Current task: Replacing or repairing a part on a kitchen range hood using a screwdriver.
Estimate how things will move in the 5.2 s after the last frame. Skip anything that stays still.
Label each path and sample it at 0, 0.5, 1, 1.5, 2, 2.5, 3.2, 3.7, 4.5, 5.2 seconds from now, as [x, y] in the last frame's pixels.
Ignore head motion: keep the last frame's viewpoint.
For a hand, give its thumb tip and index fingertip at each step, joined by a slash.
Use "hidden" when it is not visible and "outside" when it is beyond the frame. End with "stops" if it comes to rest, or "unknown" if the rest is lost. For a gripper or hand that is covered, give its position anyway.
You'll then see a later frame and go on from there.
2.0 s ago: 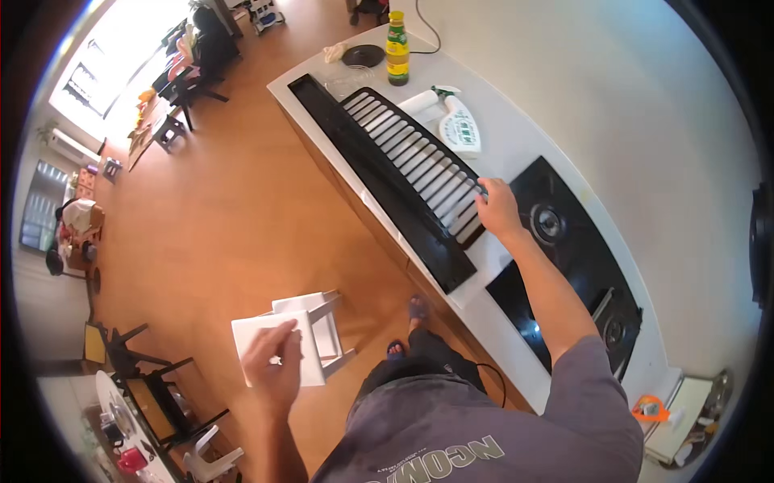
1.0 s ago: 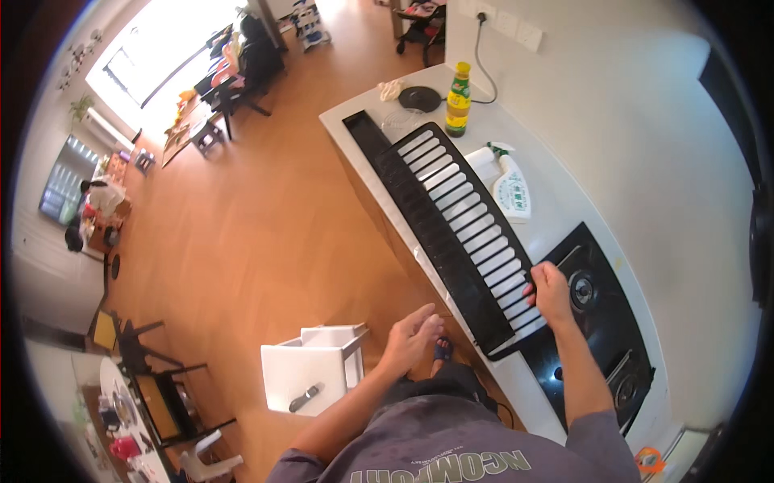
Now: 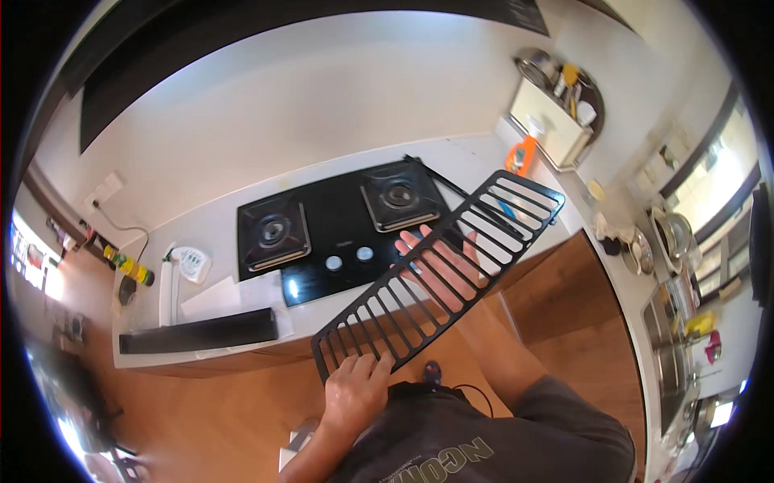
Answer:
black slatted range hood grille: [438, 272] [492, 271] [459, 253] [452, 224] [393, 221] [360, 204] [325, 172] [279, 89] outside outside
left hand: [375, 375]/[386, 355] [433, 364]/[441, 349] [356, 262]/[353, 258] [391, 313]/[379, 282] [338, 272]/[319, 250] [313, 242]/[298, 220] [263, 223]/[261, 214] [175, 145]/[188, 141] [129, 50]/[150, 31] [137, 8]/outside
right hand: [436, 263]/[417, 235] [508, 241]/[477, 227] [519, 240]/[511, 214] [496, 232]/[498, 206] [440, 233]/[447, 199] [403, 227]/[418, 187] [346, 191]/[360, 154] [267, 110]/[288, 84] outside outside

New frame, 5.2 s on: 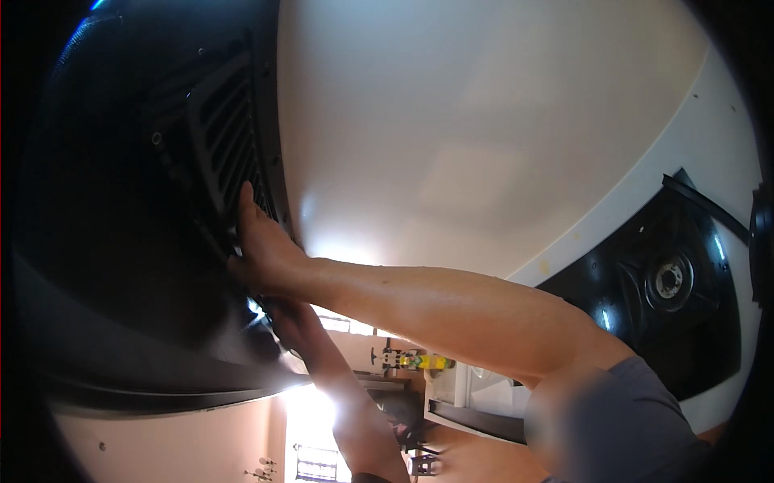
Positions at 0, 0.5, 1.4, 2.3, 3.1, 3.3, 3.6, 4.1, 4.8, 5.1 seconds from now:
black slatted range hood grille: [236, 163] [223, 159] [220, 157] [221, 153] [227, 144] [232, 145] [246, 144] [232, 139] [222, 137] [236, 128]
left hand: [265, 300]/[260, 284] [261, 288]/[262, 267] [253, 272]/[255, 253] [265, 268]/[262, 251] [269, 243]/[269, 243] [262, 253]/[274, 242] [263, 250]/[272, 242] [280, 245]/[271, 235] [259, 223]/[259, 224] [264, 213]/[264, 217]
right hand: [235, 255]/[253, 181] [235, 252]/[245, 181] [227, 241]/[233, 172] [237, 223]/[229, 196] [233, 203]/[234, 191] [236, 202]/[238, 187] [245, 197]/[243, 180] [232, 186]/[229, 171] [214, 196]/[200, 156] [244, 199]/[215, 147]

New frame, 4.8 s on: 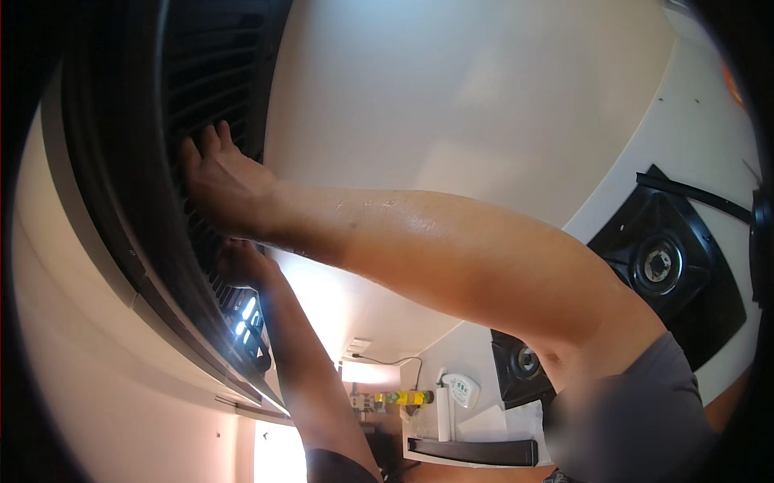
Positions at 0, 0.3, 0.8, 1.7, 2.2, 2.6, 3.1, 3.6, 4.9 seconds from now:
black slatted range hood grille: [214, 118] [232, 107] [218, 140] [218, 185] [218, 185] [218, 185] [218, 185] [218, 185] hidden
left hand: [233, 229]/[232, 232] [242, 213]/[240, 222] [240, 228]/[245, 229] [328, 240]/[330, 235] [372, 261]/[376, 258] [258, 273]/[264, 268] [215, 269]/[232, 268] [257, 272]/[254, 270] [630, 415]/[631, 398]
right hand: [196, 173]/[191, 127] [227, 185]/[208, 120] [257, 212]/[236, 133] [372, 247]/[367, 233] [386, 271]/[389, 266] [412, 284]/[414, 282] [464, 310]/[467, 311] [493, 313]/[493, 315] [735, 325]/[731, 324]

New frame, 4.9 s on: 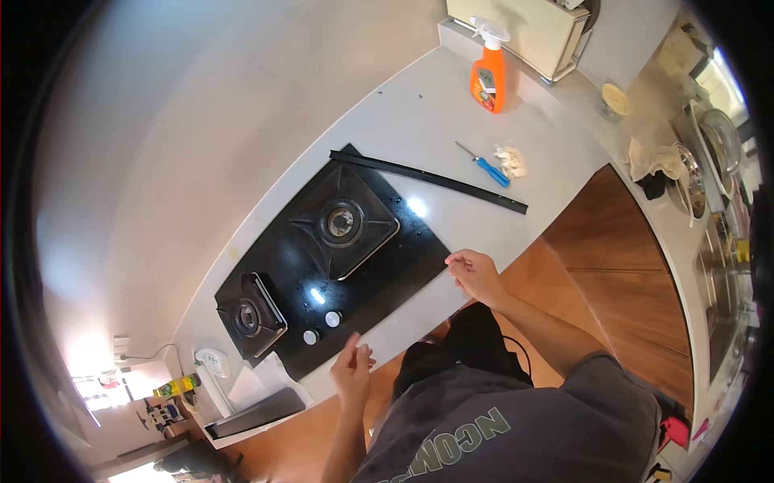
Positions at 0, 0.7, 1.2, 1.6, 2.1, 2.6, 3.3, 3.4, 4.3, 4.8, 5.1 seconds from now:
blue-handled screwdriver: [484, 165] [484, 165] [485, 152] [472, 148] [470, 155] [499, 175] [501, 196] [503, 198] [526, 200] [512, 241] [509, 238]
long thin black metal strip: [432, 179] [432, 179] [432, 179] [432, 179] [432, 179] [432, 179] [426, 187] [427, 187] [358, 258] [98, 186] [48, 163]
left hand: [362, 346]/[358, 333] [393, 396]/[392, 392] [406, 380]/[404, 376] [413, 386]/[410, 381] [416, 381]/[412, 377] [427, 324]/[422, 318] [442, 302]/[436, 294] [442, 302]/[436, 294] [346, 243]/[356, 242] [82, 209]/[93, 195] [42, 189]/[47, 177]
right hand: [452, 264]/[448, 264] [499, 183]/[499, 181] [485, 157]/[487, 144] [470, 158]/[474, 147] [472, 161]/[477, 158] [496, 182]/[499, 181] [495, 209]/[501, 205] [496, 210]/[502, 207] [508, 208]/[508, 210] [498, 251]/[497, 249] [507, 245]/[509, 242]

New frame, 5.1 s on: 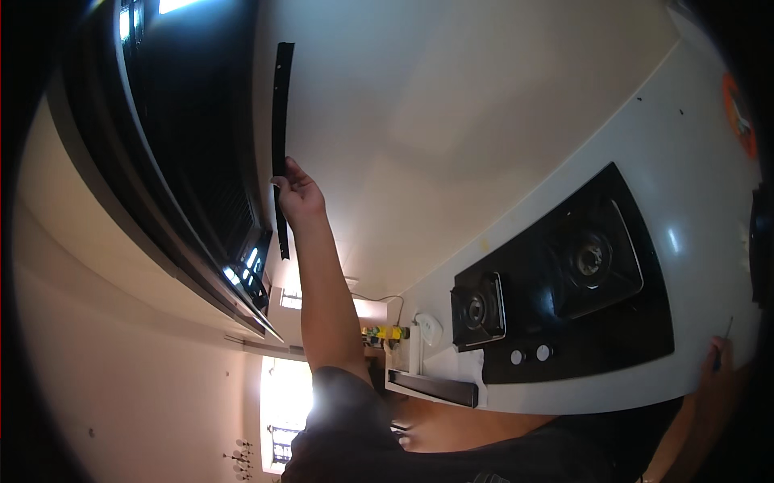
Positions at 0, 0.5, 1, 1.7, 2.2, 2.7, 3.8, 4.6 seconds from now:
long thin black metal strip: [279, 147] [258, 143] [251, 145] [248, 148] [255, 150] [229, 144] [246, 145] [248, 150]
left hand: [272, 175]/[277, 166] [255, 162]/[256, 151] [251, 159]/[253, 147] [247, 161]/[251, 152] [253, 159]/[250, 150] [227, 155]/[225, 145] [243, 157]/[246, 145] [245, 157]/[246, 149]

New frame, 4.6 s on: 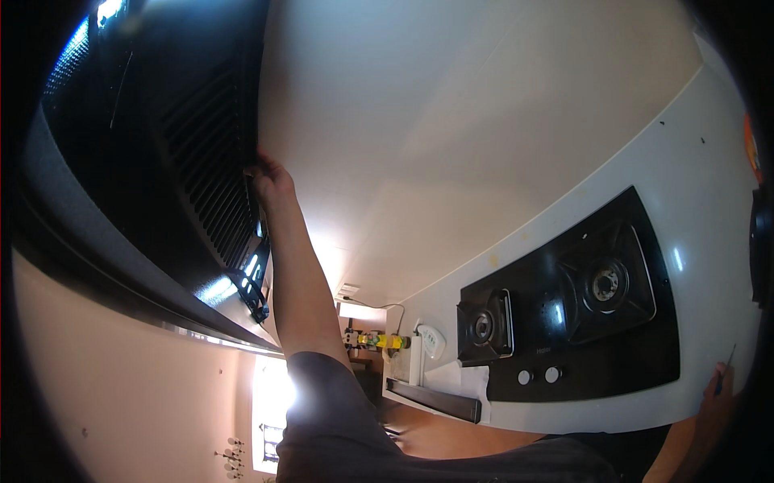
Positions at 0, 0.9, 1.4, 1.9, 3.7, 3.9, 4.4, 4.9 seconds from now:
blue-handled screwdriver: [722, 376] [723, 375] [722, 374] [722, 377] [660, 333] [674, 343] [666, 341] [672, 347]
long thin black metal strip: [250, 150] [252, 152] [251, 151] [247, 147] [531, 287] [554, 314] [561, 350] [553, 373]
left hand: [247, 159]/[249, 150] [245, 170]/[250, 159] [245, 165]/[250, 155] [241, 157]/[240, 150] [489, 290]/[491, 281] [519, 317]/[524, 310] [533, 346]/[527, 342] [542, 372]/[536, 364]
right hand: [719, 374]/[721, 370] [720, 374]/[722, 369] [721, 370]/[724, 365] [724, 372]/[729, 368] [647, 328]/[647, 320] [656, 327]/[658, 318] [655, 332]/[658, 326] [654, 340]/[657, 336]

